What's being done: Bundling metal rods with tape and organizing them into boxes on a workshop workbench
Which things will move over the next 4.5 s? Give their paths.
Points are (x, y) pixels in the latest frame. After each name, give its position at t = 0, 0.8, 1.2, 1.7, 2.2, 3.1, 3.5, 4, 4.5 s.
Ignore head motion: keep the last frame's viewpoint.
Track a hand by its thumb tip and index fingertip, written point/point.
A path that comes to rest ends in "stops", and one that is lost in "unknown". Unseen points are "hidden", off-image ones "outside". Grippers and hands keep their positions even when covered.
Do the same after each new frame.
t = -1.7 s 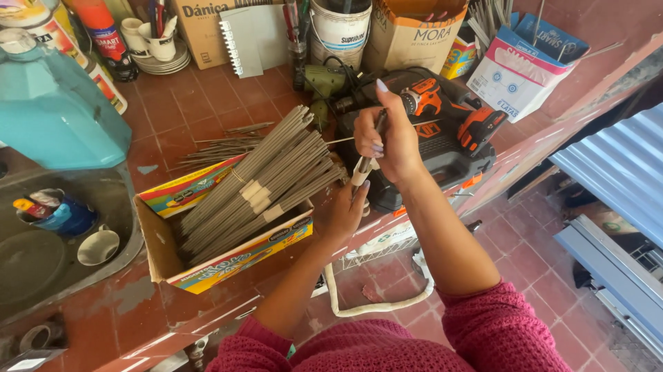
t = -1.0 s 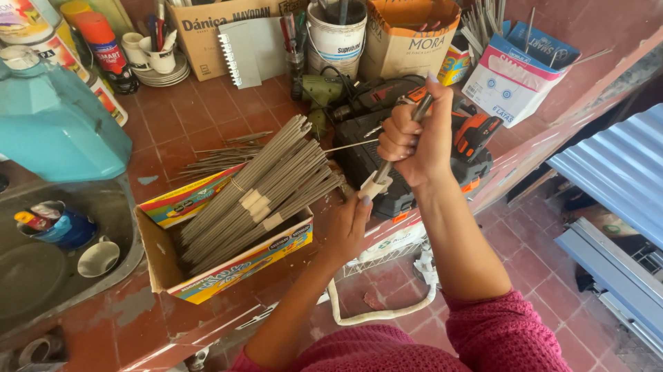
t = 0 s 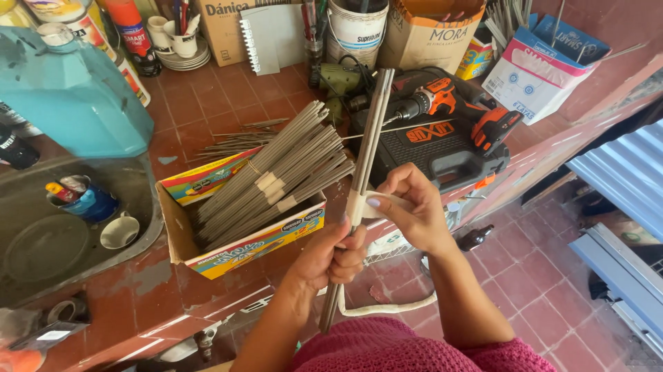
bundle of gray metal rods: (356, 205) (370, 207) (374, 227) (388, 244) (351, 220) (343, 218) (350, 216) (360, 227) (356, 226)
strip of beige masking tape: (360, 205) (369, 211) (367, 234) (362, 252) (349, 231) (357, 230) (372, 237) (356, 240) (344, 221)
left hand: (344, 215)/(343, 246) (369, 221)/(363, 243) (363, 246)/(345, 271) (363, 268)/(357, 290) (342, 248)/(335, 273) (322, 239)/(325, 275) (336, 243)/(332, 271) (348, 260)/(341, 285) (345, 260)/(334, 284)
right hand: (372, 203)/(383, 191) (383, 214)/(398, 197) (368, 216)/(367, 202) (345, 234)/(340, 232) (363, 213)/(361, 208) (382, 221)/(361, 229) (392, 233)/(371, 236) (386, 213)/(371, 224) (358, 192)/(350, 199)

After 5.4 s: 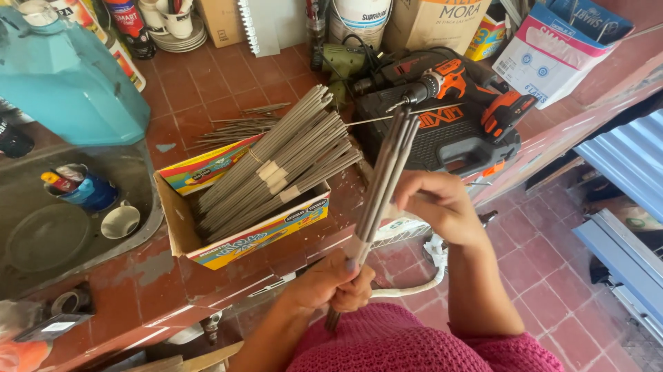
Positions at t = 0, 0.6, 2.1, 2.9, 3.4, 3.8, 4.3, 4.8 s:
bundle of gray metal rods: (367, 225) (357, 224) (287, 189) (332, 196) (344, 207) (368, 233) (369, 233) (356, 231)
strip of beige masking tape: (365, 238) (354, 181) (370, 233) (359, 271) (366, 260) (357, 233) (372, 269) (360, 249)
left hand: (352, 268)/(343, 289) (341, 260)/(334, 284) (316, 210)/(314, 232) (350, 225)/(331, 250) (351, 228)/(334, 260) (368, 248)/(344, 285) (358, 259)/(334, 282) (379, 269)/(348, 275)
right hand: (398, 197)/(401, 211) (375, 172)/(362, 168) (407, 245)/(399, 242) (375, 235)/(375, 230) (378, 211)/(373, 210) (364, 224)/(358, 210) (364, 224)/(358, 223) (349, 235)/(353, 215)

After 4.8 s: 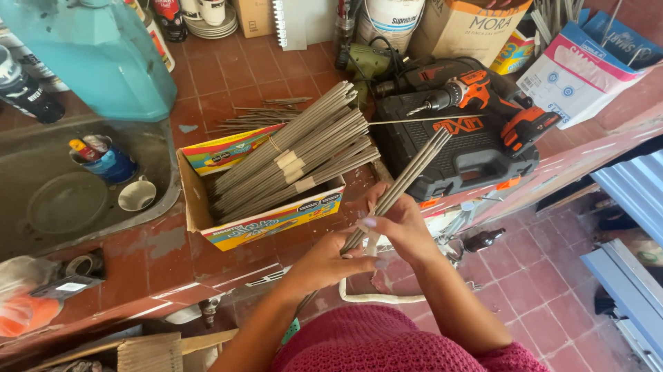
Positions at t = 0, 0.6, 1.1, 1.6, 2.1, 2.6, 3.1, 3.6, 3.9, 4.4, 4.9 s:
bundle of gray metal rods: (369, 220) (369, 217) (348, 213) (360, 211) (353, 211) (364, 221) (365, 220) (366, 217) (363, 205) (373, 214) (375, 209)
strip of beige masking tape: (371, 238) (380, 245) (380, 231) (392, 239) (404, 239) (396, 243) (396, 237) (398, 240) (392, 236) (394, 246) (385, 229)
left hand: (387, 259)/(355, 262) (364, 226)/(346, 256) (345, 219)/(327, 252) (357, 219)/(347, 239) (339, 217)/(336, 252) (354, 227)/(348, 258) (352, 225)/(348, 260) (361, 221)/(348, 256) (353, 220)/(346, 248) (371, 226)/(351, 229) (368, 229)/(356, 226)
right hand: (362, 222)/(366, 204) (373, 222)/(367, 200) (372, 230)/(368, 222) (374, 223)/(371, 221) (386, 217)/(381, 215) (380, 226)/(364, 214) (388, 231)/(373, 215) (385, 231)/(374, 218) (380, 222)/(378, 228) (383, 213)/(383, 226) (381, 211)/(384, 223)

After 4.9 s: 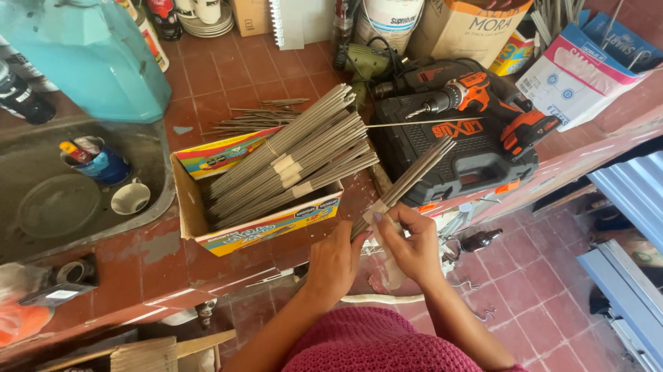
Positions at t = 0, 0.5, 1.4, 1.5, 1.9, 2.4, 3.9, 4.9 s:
bundle of gray metal rods: (373, 215) (367, 220) (378, 217) (379, 217) (379, 230) (378, 235) (382, 238) (378, 243)
strip of beige masking tape: (383, 236) (391, 249) (372, 207) (374, 214) (380, 224) (402, 247) (400, 255) (400, 259)
left hand: (366, 236)/(353, 232) (356, 228)/(347, 223) (368, 236)/(355, 241) (368, 241)/(356, 244) (372, 240)/(351, 270) (362, 244)/(345, 272) (374, 265)/(369, 271) (373, 267)/(363, 274)
right hand: (378, 218)/(382, 230) (383, 208)/(385, 225) (388, 211)/(394, 225) (389, 213)/(394, 228) (390, 224)/(386, 211) (391, 235)/(372, 238) (388, 228)/(399, 253) (386, 229)/(411, 253)

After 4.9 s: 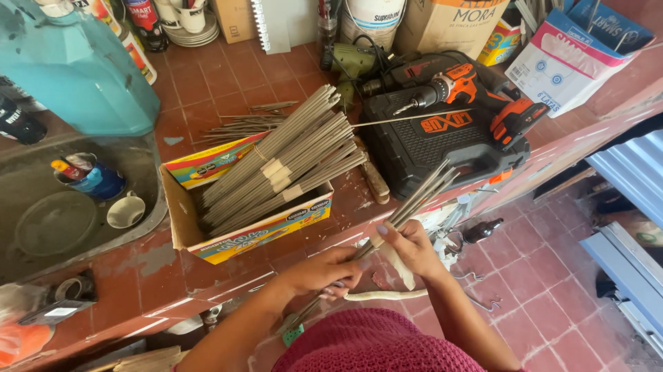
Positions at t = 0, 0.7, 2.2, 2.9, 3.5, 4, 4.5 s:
bundle of gray metal rods: (372, 243) (369, 233) (376, 235) (365, 214) (380, 233) (374, 237) (367, 238)
strip of beige masking tape: (395, 257) (379, 232) (383, 234) (379, 224) (370, 216) (376, 236) (371, 245)
left hand: (367, 267)/(358, 275) (355, 252)/(346, 274) (352, 247)/(355, 252) (350, 244)/(340, 261) (365, 259)/(353, 265) (363, 260)/(356, 267) (350, 264)/(339, 278)
right hand: (379, 228)/(406, 251) (382, 235)/(381, 243) (386, 210)/(398, 247) (418, 224)/(408, 238) (380, 222)/(395, 247) (380, 221)/(385, 244) (371, 234)/(359, 221)

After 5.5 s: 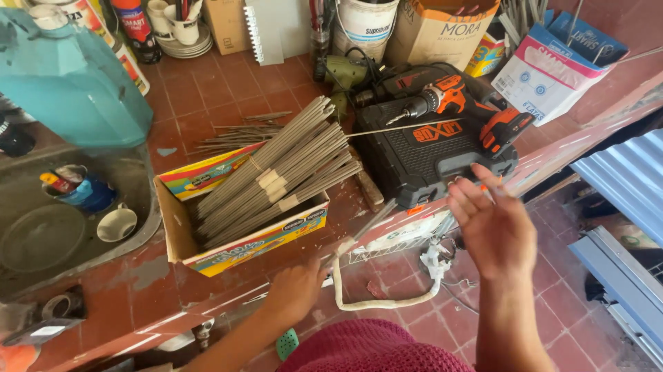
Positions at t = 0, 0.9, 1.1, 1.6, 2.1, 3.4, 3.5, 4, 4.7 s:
bundle of gray metal rods: (344, 247) (250, 225) (245, 218) (250, 221) (238, 233) (275, 202) (275, 202) (275, 202) hidden
strip of beige masking tape: (344, 247) (239, 202) (231, 195) (223, 197) (203, 222) (251, 217) (251, 217) (251, 217) hidden
single thin metal rod: (402, 127) (417, 118) (447, 100) (452, 162) (275, 262) hidden hidden hidden hidden
left hand: (328, 269)/(317, 261) (248, 231)/(269, 247) (243, 219)/(266, 237) (244, 216)/(265, 226) (225, 230)/(247, 233) (303, 273)/(309, 276) (295, 272)/(299, 278) (287, 248)/(303, 260) (434, 267)/(454, 286)
right hand: (498, 193)/(475, 169) (402, 122)/(393, 112) (459, 133)/(450, 113) (562, 166)/(558, 162) (372, 251)/(376, 252) (330, 137)/(334, 143) (346, 139)/(346, 140) (513, 246)/(505, 242) outside

